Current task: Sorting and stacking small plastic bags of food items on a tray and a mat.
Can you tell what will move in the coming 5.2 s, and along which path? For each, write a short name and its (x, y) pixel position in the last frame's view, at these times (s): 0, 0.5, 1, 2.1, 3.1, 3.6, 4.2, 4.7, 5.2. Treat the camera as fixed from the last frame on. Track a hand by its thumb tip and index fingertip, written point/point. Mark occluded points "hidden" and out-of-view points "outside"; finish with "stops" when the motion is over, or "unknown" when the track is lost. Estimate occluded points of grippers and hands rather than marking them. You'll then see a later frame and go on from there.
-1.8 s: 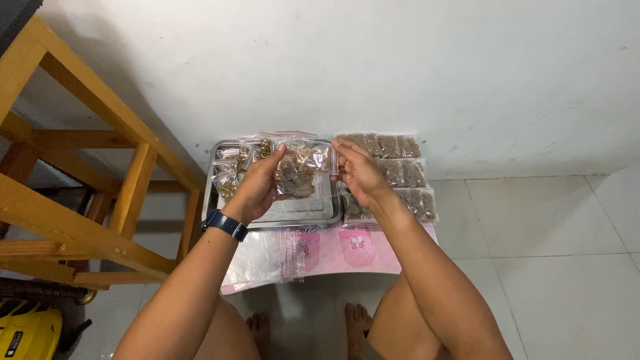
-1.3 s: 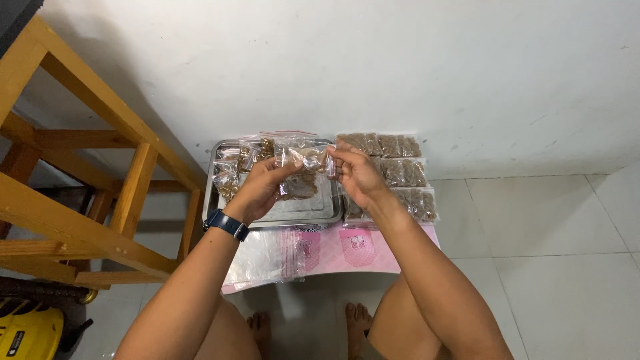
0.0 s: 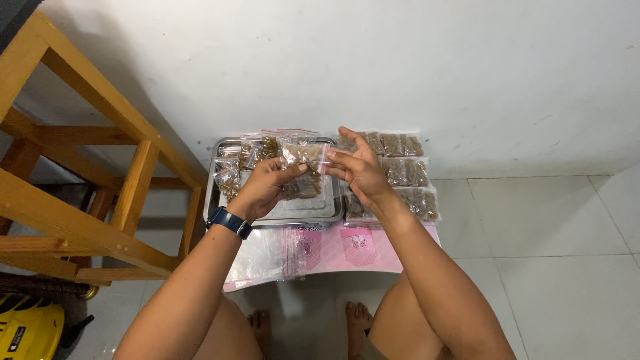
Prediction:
clear zip bag filled with small brown food packets: (304, 167) (304, 165) (305, 165) (304, 166) (306, 164) (302, 153) (302, 155) stops
left hand: (305, 169)/(303, 167) (302, 161)/(302, 160) (299, 157)/(300, 156) (298, 158)/(300, 163) (297, 154)/(301, 156) (286, 145)/(292, 147) (287, 148)/(293, 150) (300, 155)/(301, 154) (300, 154)/(300, 154)
right hand: (330, 152)/(342, 129) (340, 145)/(351, 126) (326, 165)/(331, 143) (317, 172)/(316, 149) (318, 163)/(328, 139) (325, 150)/(329, 136) (337, 145)/(340, 135) (319, 161)/(324, 145) (340, 141)/(331, 153)

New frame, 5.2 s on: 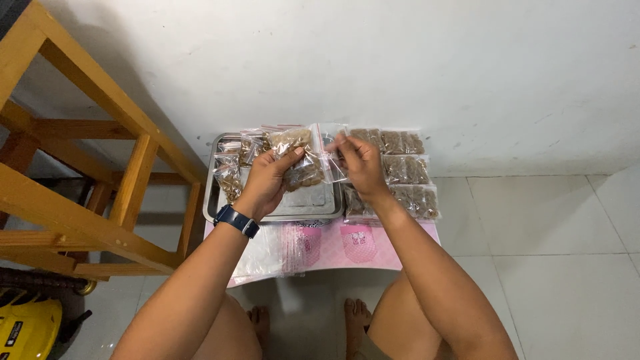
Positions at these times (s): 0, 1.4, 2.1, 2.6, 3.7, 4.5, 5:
clear zip bag filled with small brown food packets: (305, 157) (309, 145) (329, 141) (337, 151) (331, 166) (317, 181) (304, 165)
left hand: (301, 152)/(301, 151) (299, 144)/(302, 143) (319, 171)/(305, 152) (307, 213)/(309, 195) (298, 205)/(302, 192) (306, 168)/(307, 157) (290, 153)/(289, 150)
right hand: (341, 139)/(332, 151) (314, 144)/(319, 139) (336, 135)/(339, 131) (334, 146)/(339, 138) (330, 164)/(334, 154) (312, 170)/(315, 157) (320, 153)/(322, 140)

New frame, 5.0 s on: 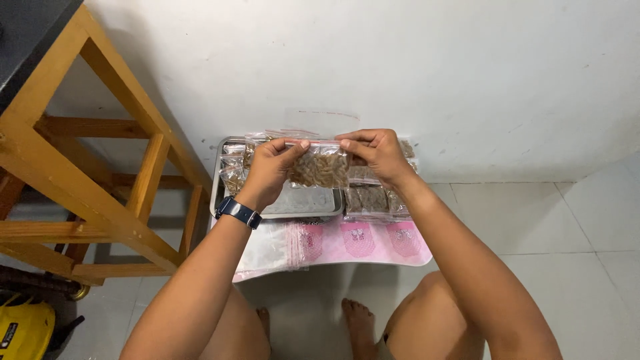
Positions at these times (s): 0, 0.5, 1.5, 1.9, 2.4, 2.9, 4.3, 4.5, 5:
clear zip bag filled with small brown food packets: (319, 158) (323, 159) (329, 163) (329, 165) (329, 166) (331, 168) (349, 167) (345, 161) (336, 156)
left hand: (307, 146)/(305, 144) (306, 142)/(306, 140) (301, 143)/(307, 135) (298, 146)/(305, 137) (302, 133)/(311, 139) (318, 156)/(315, 160) (325, 177)/(347, 167) (314, 171)/(344, 141) (316, 153)/(317, 159)
right hand: (335, 147)/(336, 135) (347, 143)/(344, 136) (355, 143)/(351, 133) (362, 149)/(354, 144) (364, 152)/(353, 147) (365, 153)/(354, 148) (354, 153)/(354, 146) (358, 147)/(358, 135) (350, 151)/(352, 136)

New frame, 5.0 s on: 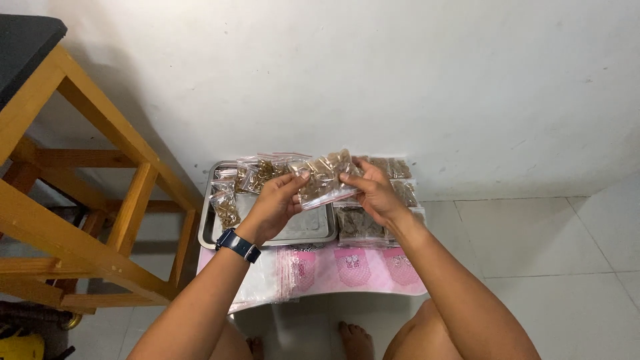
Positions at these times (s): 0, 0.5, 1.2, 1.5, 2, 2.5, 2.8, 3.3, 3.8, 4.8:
clear zip bag filled with small brown food packets: (325, 179) (324, 188) (322, 194) (321, 196) (322, 197) (324, 197) (323, 197) (324, 195) (333, 200) (345, 233)
left hand: (304, 177)/(306, 182) (316, 191)/(310, 185) (317, 195)/(311, 183) (313, 197)/(308, 187) (315, 196)/(310, 188) (322, 199)/(315, 184) (318, 199)/(311, 185) (317, 201)/(312, 186) (323, 202)/(317, 188) (332, 232)/(335, 217)
right hand: (339, 174)/(342, 157) (335, 185)/(337, 175) (331, 189)/(335, 183) (331, 184)/(336, 183) (333, 187)/(339, 185) (326, 197)/(332, 183) (328, 201)/(331, 182) (332, 195)/(335, 179) (345, 201)/(350, 166) (354, 232)/(348, 221)

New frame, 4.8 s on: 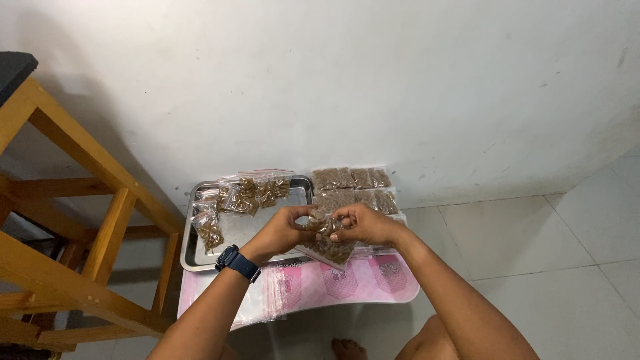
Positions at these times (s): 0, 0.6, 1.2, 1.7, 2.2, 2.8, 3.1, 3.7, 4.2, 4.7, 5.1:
clear zip bag filled with small brown food packets: (327, 238) (338, 226) (340, 234) (334, 230) stops
empty clear zip bag: hidden hidden hidden hidden hidden hidden hidden (241, 284) (248, 266) (272, 229) (278, 216)
left hand: (316, 239)/(319, 224) (307, 219)/(299, 194) (304, 216)/(295, 196) (307, 213)/(298, 196) (303, 211)/(295, 194) (285, 194)/(276, 181) (262, 185)/(255, 175) (221, 195)/(212, 187) (249, 245)/(243, 209) (253, 225)/(258, 220) (259, 208)/(256, 212)
right hand: (337, 237)/(331, 227) (343, 221)/(347, 214) (346, 233)/(370, 213) (341, 245)/(354, 222) (337, 239)/(347, 219) (333, 236)/(339, 208) (290, 260)/(280, 251) (257, 284)/(259, 280) (254, 248)/(254, 256) (280, 186)/(276, 212) (293, 198)/(291, 196)

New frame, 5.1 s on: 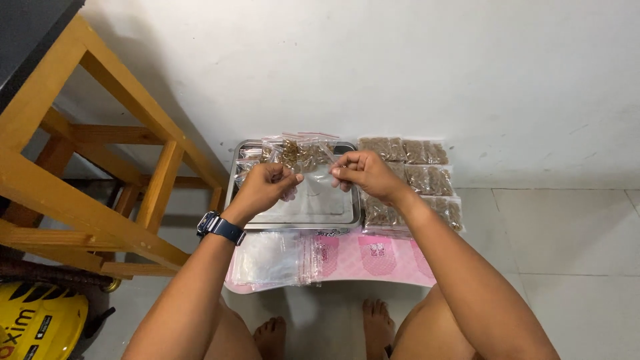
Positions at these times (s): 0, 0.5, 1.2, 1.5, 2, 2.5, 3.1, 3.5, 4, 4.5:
empty clear zip bag: (316, 190) (321, 192) (321, 186) (321, 188) (322, 179) (317, 178) (307, 172) (304, 167) (294, 166) (288, 160)
left hand: (297, 179)/(294, 183) (310, 182)/(307, 186) (310, 181)/(310, 192) (312, 184)/(316, 186) (301, 178)/(302, 158) (298, 165)/(301, 162) (293, 160)/(295, 158) (283, 156)/(290, 154) (273, 158)/(279, 154) (262, 155)/(270, 148)
right hand: (333, 172)/(332, 170) (335, 177)/(332, 169) (337, 175)/(333, 160) (330, 188)/(331, 183) (344, 161)/(342, 159) (328, 164)/(330, 160) (324, 165)/(328, 160) (324, 160)/(324, 154) (319, 158)/(315, 156) (304, 158)/(292, 148)

